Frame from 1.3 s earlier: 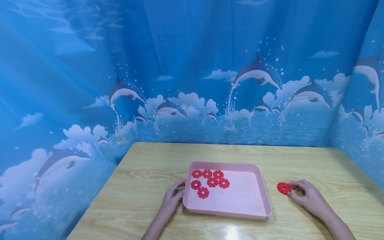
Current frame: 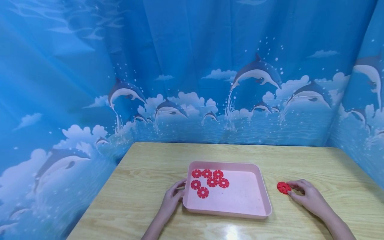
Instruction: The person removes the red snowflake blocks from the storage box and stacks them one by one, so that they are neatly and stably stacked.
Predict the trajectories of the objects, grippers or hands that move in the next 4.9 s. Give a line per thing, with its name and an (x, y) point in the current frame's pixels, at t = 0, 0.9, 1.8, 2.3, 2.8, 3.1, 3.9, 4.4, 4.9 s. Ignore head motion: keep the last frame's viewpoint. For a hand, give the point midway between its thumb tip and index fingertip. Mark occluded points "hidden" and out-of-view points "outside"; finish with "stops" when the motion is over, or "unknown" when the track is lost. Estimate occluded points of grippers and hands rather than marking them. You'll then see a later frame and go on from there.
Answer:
red snowflake block: (224, 183) (224, 183) (224, 183) (224, 183) (223, 182) (223, 183) (225, 183) (233, 179) (249, 178)
right hand: (287, 188) (287, 187) (252, 176) (225, 179) (226, 183) (226, 184) (227, 184) (236, 181) (254, 179)

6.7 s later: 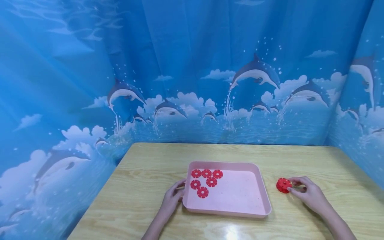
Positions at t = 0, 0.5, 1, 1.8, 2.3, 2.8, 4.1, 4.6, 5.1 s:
right hand: (288, 184) (288, 185) (288, 185) (288, 184) (284, 177) (244, 175) (206, 192) stops

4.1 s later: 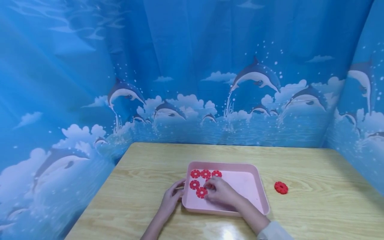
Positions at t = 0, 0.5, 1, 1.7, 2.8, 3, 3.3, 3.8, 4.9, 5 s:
red snowflake block: (202, 193) (202, 192) (203, 193) (213, 188) (250, 181) (258, 180) (270, 177) (279, 178) (282, 185) (282, 186)
right hand: (204, 193) (203, 193) (204, 193) (216, 189) (253, 182) (261, 181) (272, 179) (282, 180) (287, 187) (287, 187)

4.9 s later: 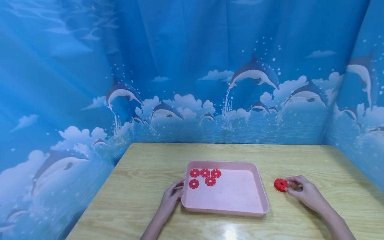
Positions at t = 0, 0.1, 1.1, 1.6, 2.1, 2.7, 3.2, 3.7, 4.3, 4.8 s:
right hand: (286, 185) (286, 185) (285, 185) (284, 185) (284, 185) (286, 183) (269, 175) (225, 175) (210, 182) (210, 183)

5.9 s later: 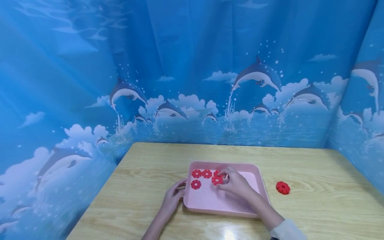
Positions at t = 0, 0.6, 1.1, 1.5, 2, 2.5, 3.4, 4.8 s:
red snowflake block: (217, 180) (236, 178) (255, 177) (270, 177) (281, 179) (286, 181) (284, 184) (284, 186)
right hand: (218, 182) (236, 180) (256, 178) (270, 178) (281, 181) (286, 183) (284, 186) (284, 186)

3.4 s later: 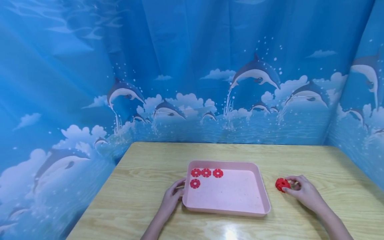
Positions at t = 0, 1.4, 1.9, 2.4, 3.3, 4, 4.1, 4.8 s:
right hand: (284, 184) (284, 185) (284, 179) (265, 170) (219, 174) stops

